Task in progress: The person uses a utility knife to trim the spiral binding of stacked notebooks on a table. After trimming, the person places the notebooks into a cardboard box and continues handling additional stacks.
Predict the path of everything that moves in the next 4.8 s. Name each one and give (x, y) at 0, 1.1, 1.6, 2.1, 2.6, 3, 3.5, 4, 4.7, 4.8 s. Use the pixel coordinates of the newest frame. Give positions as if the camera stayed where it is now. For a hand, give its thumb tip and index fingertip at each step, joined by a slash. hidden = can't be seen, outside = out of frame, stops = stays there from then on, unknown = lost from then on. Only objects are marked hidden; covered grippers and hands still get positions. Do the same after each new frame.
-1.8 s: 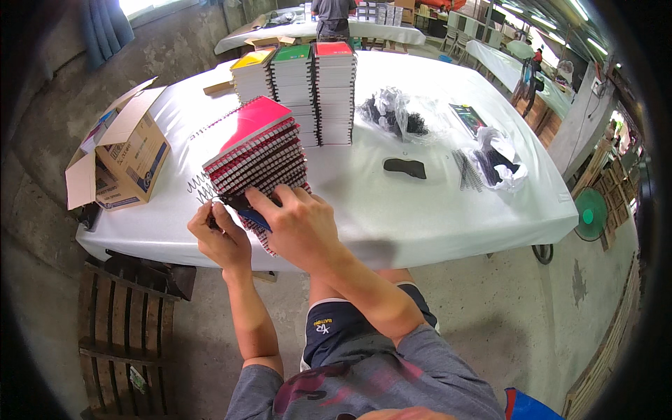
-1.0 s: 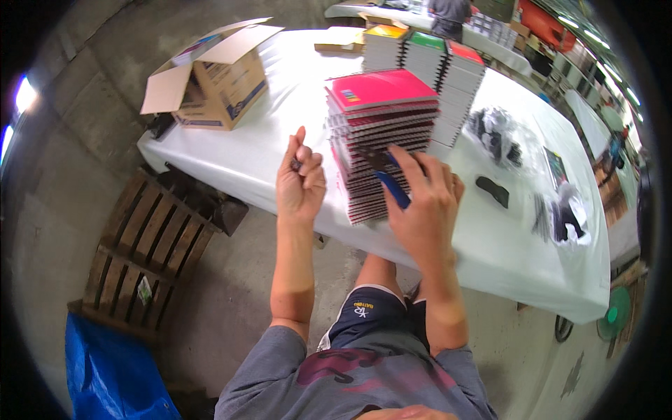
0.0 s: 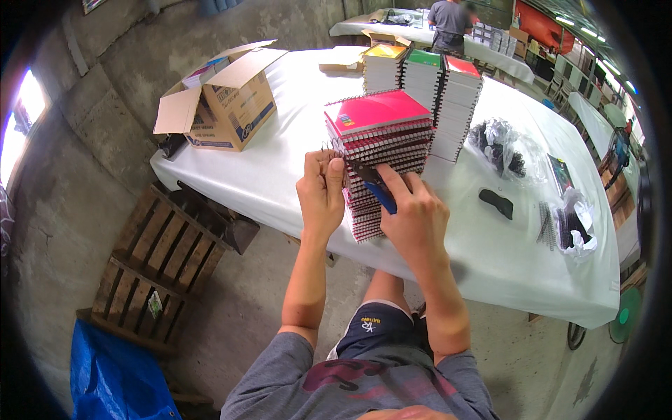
blue-handled cutting pliers: (375, 184) (381, 179) (380, 167) (376, 172) (361, 173) (459, 201) (509, 257) (512, 254) (392, 181) (385, 175)
bunch of black spiral offcuts: (324, 168) (289, 185) (307, 166) (316, 172) (292, 182) (431, 254) (504, 148) hidden hidden hidden
left hand: (336, 157)/(336, 159) (286, 174)/(294, 165) (326, 143)/(329, 135) (336, 153)/(338, 143) (297, 152)/(296, 143) (425, 223)/(443, 228) (503, 130)/(503, 135) (540, 184)/(537, 163) (335, 128)/(353, 112) (339, 130)/(357, 118)
right hand: (385, 200)/(383, 169) (390, 200)/(389, 160) (388, 189)/(390, 145) (388, 192)/(386, 154) (374, 181)/(377, 161) (452, 217)/(470, 186) (504, 255)/(517, 245) (504, 261)/(520, 244) (385, 200)/(385, 169) (380, 195)/(378, 163)

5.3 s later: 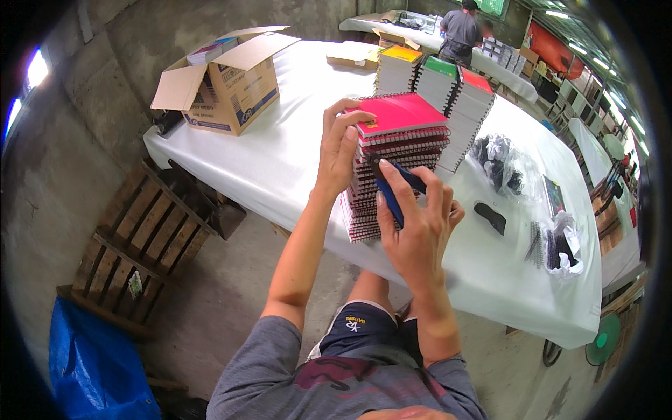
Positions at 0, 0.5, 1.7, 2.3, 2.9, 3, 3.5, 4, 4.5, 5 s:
blue-handled cutting pliers: (388, 178) (391, 182) (383, 186) (383, 195) (379, 197) (379, 197) (375, 197) (367, 203) (372, 201) (370, 210)
left hand: (351, 128)/(370, 118) (351, 129)/(369, 119) (346, 128)/(366, 117) (342, 129)/(360, 115) (341, 133)/(359, 116) (341, 132)/(360, 115) (341, 130)/(359, 115) stops
right hand: (385, 201)/(386, 167) (384, 199)/(385, 166) (378, 206)/(382, 173) (381, 212)/(382, 183) (377, 211)/(375, 184) (377, 211)/(374, 185) (370, 214)/(375, 186) (357, 218)/(366, 185) (368, 216)/(372, 189) (364, 221)/(369, 193)

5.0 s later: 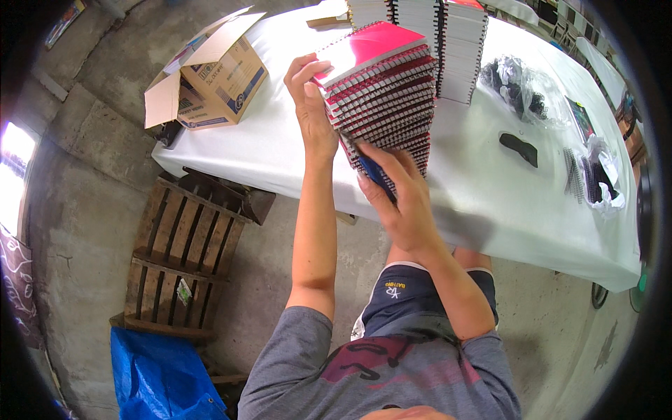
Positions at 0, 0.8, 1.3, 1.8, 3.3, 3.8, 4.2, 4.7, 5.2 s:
blue-handled cutting pliers: (370, 166) (370, 170) (371, 173) (378, 172) (380, 175) (380, 186) (369, 186) (376, 184) (375, 190)
left hand: (303, 86)/(327, 64) (306, 84)/(324, 62) (301, 85)/(323, 62) (303, 85)/(323, 61) (297, 83)/(318, 58) (293, 84)/(317, 59) (296, 83)/(316, 58) stops
right hand: (366, 179)/(363, 146) (379, 168)/(362, 155) (369, 188)/(366, 156) (375, 190)/(373, 159) (378, 192)/(375, 163) (374, 198)/(376, 169) (365, 202)/(364, 171) (375, 198)/(372, 171) (369, 200)/(368, 173)

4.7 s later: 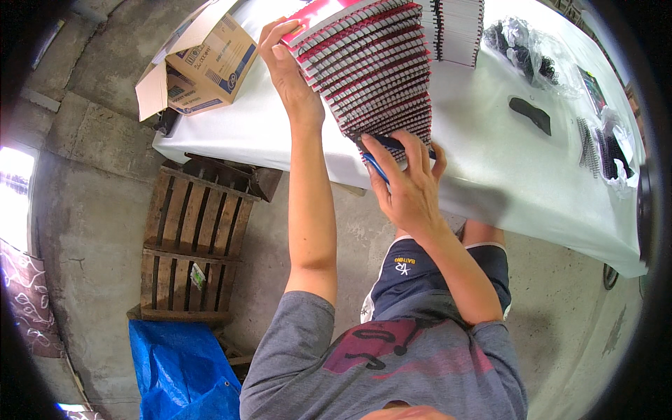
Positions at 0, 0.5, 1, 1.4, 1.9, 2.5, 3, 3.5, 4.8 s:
blue-handled cutting pliers: (375, 153) (373, 160) (369, 155) (369, 166) (380, 161) (377, 162) (381, 157) (384, 167) (385, 161)
left hand: (274, 50)/(294, 22) (266, 50)/(290, 21) (266, 47)/(291, 19) (272, 45)/(297, 15) (275, 46)/(299, 17) (267, 50)/(289, 21) (263, 50)/(287, 21) stops
right hand: (375, 169)/(369, 139) (368, 172)/(365, 142) (374, 174)/(365, 144) (362, 179)/(364, 148) (376, 177)/(373, 148) (370, 178)/(368, 147) (382, 174)/(373, 149) stops

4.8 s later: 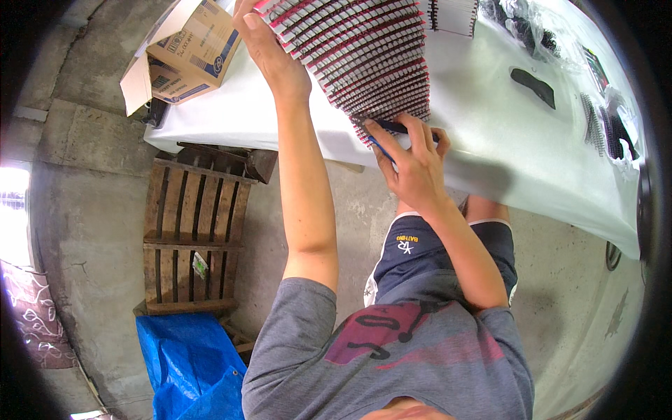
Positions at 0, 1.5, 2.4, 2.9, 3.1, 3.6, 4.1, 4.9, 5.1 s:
blue-handled cutting pliers: (381, 134) (376, 153) (377, 148) (381, 150) (380, 161) (381, 155) (379, 158) (378, 160) (384, 165)
right hand: (381, 151)/(370, 127) (372, 162)/(370, 134) (374, 158)/(368, 138) (380, 163)/(372, 139) (374, 160)/(369, 144) (379, 167)/(375, 141) (374, 166)/(372, 145) (373, 171)/(371, 153) (380, 172)/(381, 147)

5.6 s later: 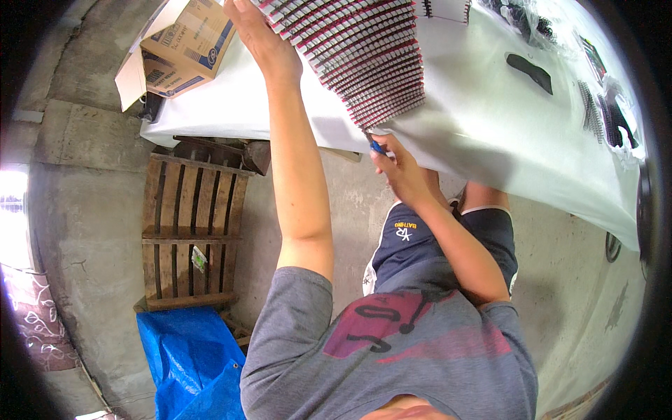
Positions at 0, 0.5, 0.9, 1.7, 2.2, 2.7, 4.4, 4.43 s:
blue-handled cutting pliers: (377, 147) (382, 147) (384, 152) (390, 153) (525, 119) stops
stack of pink-red spiral notebooks: (353, 44) (353, 44) (353, 44) (353, 44) (353, 44) (353, 44) (322, 38) (317, 31)
left hand: (230, 4)/outside (231, 5)/outside (214, 15)/outside (235, 6)/outside (216, 1)/outside (232, 43)/(282, 21) (293, 65)/(320, 68) (288, 59)/(316, 61)
right hand: (371, 158)/(369, 141) (382, 160)/(378, 136) (378, 159)/(378, 136) (381, 162)/(380, 145) (520, 129)/(521, 109) (464, 126)/(461, 119) (339, 39)/(331, 48) (336, 34)/(329, 43)

